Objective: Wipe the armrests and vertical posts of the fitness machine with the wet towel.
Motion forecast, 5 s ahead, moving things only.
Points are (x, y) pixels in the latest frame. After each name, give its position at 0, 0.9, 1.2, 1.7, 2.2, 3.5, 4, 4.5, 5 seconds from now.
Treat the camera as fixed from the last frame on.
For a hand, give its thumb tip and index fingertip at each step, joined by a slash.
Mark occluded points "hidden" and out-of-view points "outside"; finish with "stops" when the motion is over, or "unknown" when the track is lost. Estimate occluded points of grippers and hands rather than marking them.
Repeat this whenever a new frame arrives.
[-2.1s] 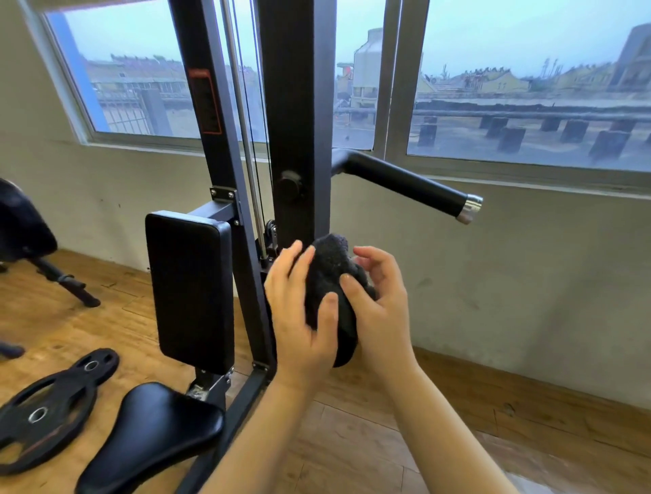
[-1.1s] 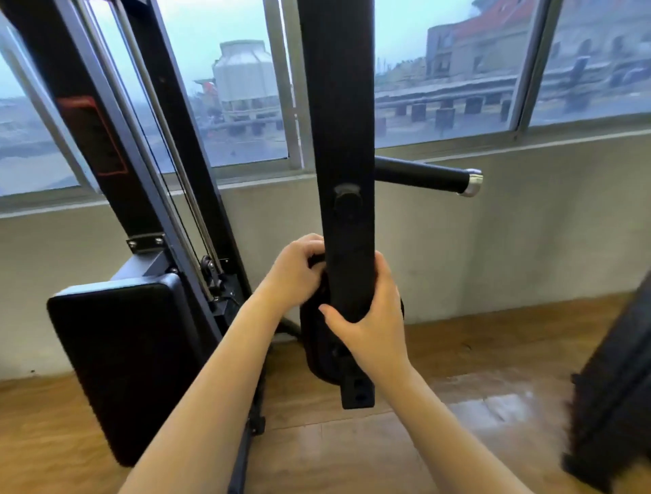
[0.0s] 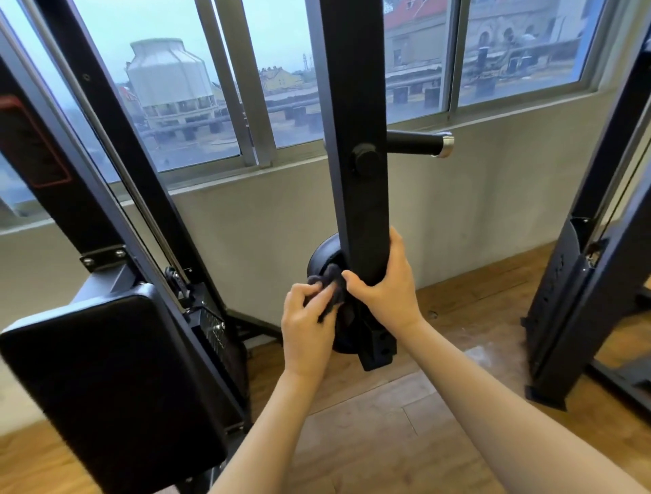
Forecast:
dark gray and yellow towel: (329, 286) (329, 343) (312, 310) (334, 339) (321, 301) (325, 372) (369, 381) (291, 292) (339, 266)
left hand: (331, 300)/(329, 282) (318, 343)/(322, 325) (317, 319)/(320, 309) (327, 335)/(331, 330) (323, 316)/(326, 309) (316, 379)/(322, 364) (359, 378)/(366, 360) (286, 301)/(281, 279) (334, 258)/(323, 248)
right hand: (342, 269)/(371, 219) (353, 269)/(381, 218) (347, 268)/(377, 220) (339, 272)/(368, 221) (330, 270)/(359, 222) (344, 275)/(372, 225) (354, 273)/(381, 223) (347, 276)/(375, 224) (375, 260)/(365, 210)

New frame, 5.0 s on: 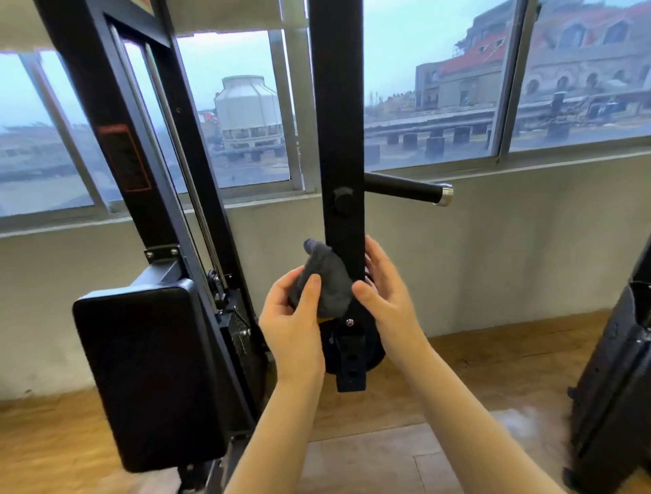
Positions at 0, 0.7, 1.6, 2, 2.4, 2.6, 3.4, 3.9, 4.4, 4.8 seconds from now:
dark gray and yellow towel: (323, 282) (486, 292) (359, 260) (351, 282) (343, 305) (331, 273) (359, 300) (351, 284) (329, 272) (326, 256)
left hand: (320, 275)/(312, 265) (388, 260)/(334, 244) (376, 266)/(346, 233) unknown
right hand: (344, 279)/(355, 239) (478, 290)/(484, 282) (356, 252)/(347, 245) unknown

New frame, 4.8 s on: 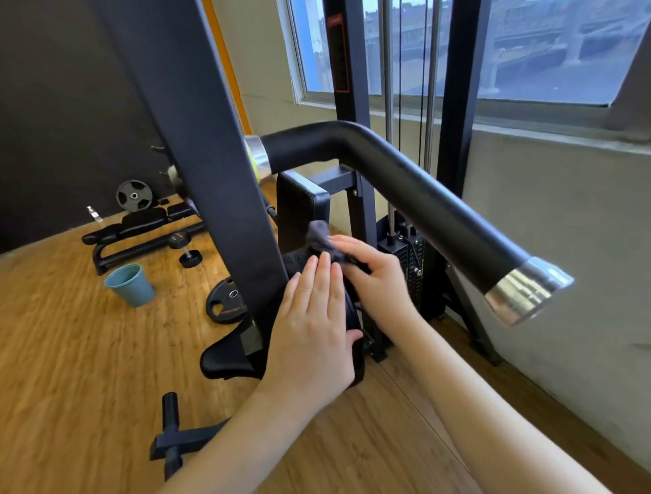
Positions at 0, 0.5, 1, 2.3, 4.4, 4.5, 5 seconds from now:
dark gray and yellow towel: (325, 247) (359, 298) (363, 276) (357, 330) (369, 346) (364, 339) (365, 346)
left hand: (347, 337)/(324, 269) (344, 324)/(324, 262) (346, 309)/(326, 256) (351, 323)/(327, 267) (359, 313)/(331, 253) (360, 310)/(334, 248) (357, 298)/(342, 221)
right hand: (341, 261)/(332, 237) (362, 298)/(350, 283) (373, 282)/(362, 265) (353, 328)/(336, 315) (377, 343)/(359, 328) (373, 348)/(355, 328) (375, 365)/(355, 339)

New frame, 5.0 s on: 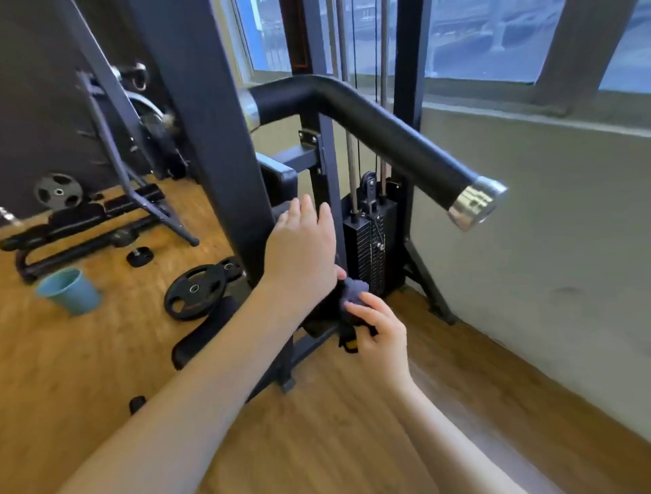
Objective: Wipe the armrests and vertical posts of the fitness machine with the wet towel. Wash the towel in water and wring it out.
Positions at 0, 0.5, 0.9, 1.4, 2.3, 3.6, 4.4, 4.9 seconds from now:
dark gray and yellow towel: (353, 306) (317, 382) (189, 408) (6, 429) outside outside (77, 295) (70, 288)
left hand: (346, 259)/(326, 188) (294, 399)/(294, 340) (188, 397)/(183, 377) outside outside outside (70, 295)/(75, 295) (61, 284)/(72, 287)
right hand: (364, 322)/(344, 300) (337, 365)/(326, 357) (197, 400)/(187, 391) (0, 421)/(18, 396) outside outside/(1, 229) (82, 289)/(82, 289) (69, 282)/(65, 284)

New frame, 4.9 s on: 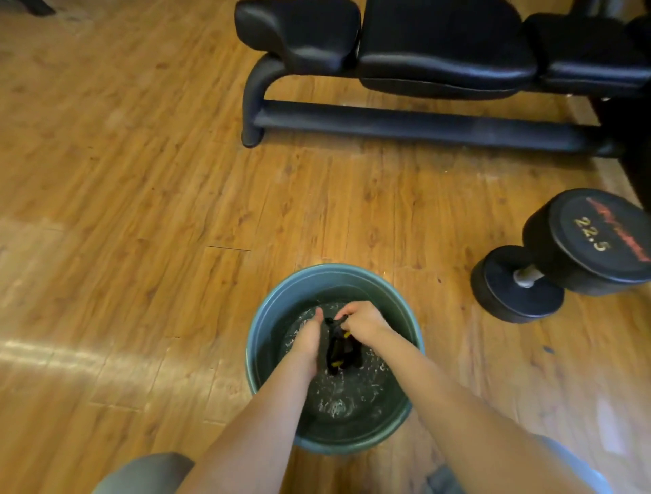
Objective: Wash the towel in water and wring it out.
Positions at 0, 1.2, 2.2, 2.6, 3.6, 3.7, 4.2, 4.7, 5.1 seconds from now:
dark gray and yellow towel: (342, 346) (324, 337) (320, 332) (341, 344) (337, 351) (339, 350) (347, 341) (353, 353) (339, 296)
left hand: (324, 309)/(343, 330) (324, 309)/(339, 316) (311, 307)/(316, 309) (324, 310)/(338, 320) (326, 290)/(330, 328) (334, 289)/(330, 328) (341, 279)/(337, 317) (348, 293)/(338, 324) (336, 287)/(338, 284)
right hand: (349, 321)/(335, 321) (317, 305)/(322, 295) (319, 296)/(324, 285) (347, 307)/(333, 318) (332, 309)/(319, 326) (330, 313)/(326, 330) (334, 300)/(320, 320) (337, 316)/(332, 327) (336, 279)/(338, 262)

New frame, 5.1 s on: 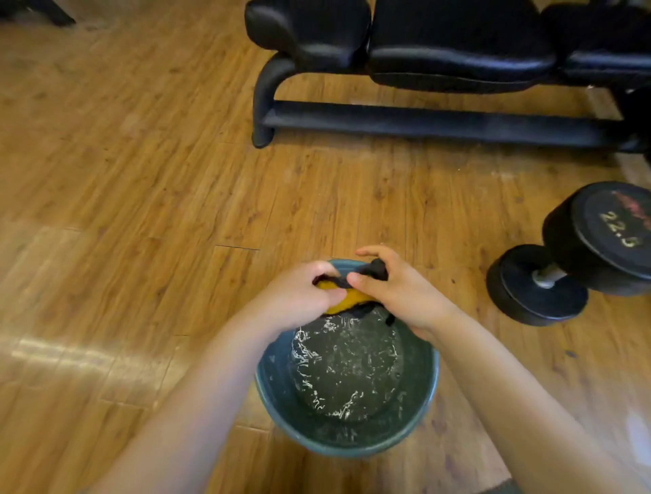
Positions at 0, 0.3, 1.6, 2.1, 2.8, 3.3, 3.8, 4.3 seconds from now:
dark gray and yellow towel: (349, 291) (342, 266) (327, 244) (325, 216) (320, 213) (355, 214) (360, 211) (324, 247)
left hand: (346, 281)/(348, 278) (320, 235)/(314, 247) (336, 191)/(343, 218) (291, 234)/(329, 195) (255, 175)/(262, 192) (367, 234)/(370, 223) (327, 190)/(355, 196) (297, 228)/(303, 224)
right hand: (346, 274)/(348, 257) (368, 240)/(388, 258) (321, 265)/(321, 260) (335, 264)/(350, 189) (384, 213)/(388, 212) (380, 194)/(352, 214) (396, 194)/(374, 185) (353, 251)/(364, 247)

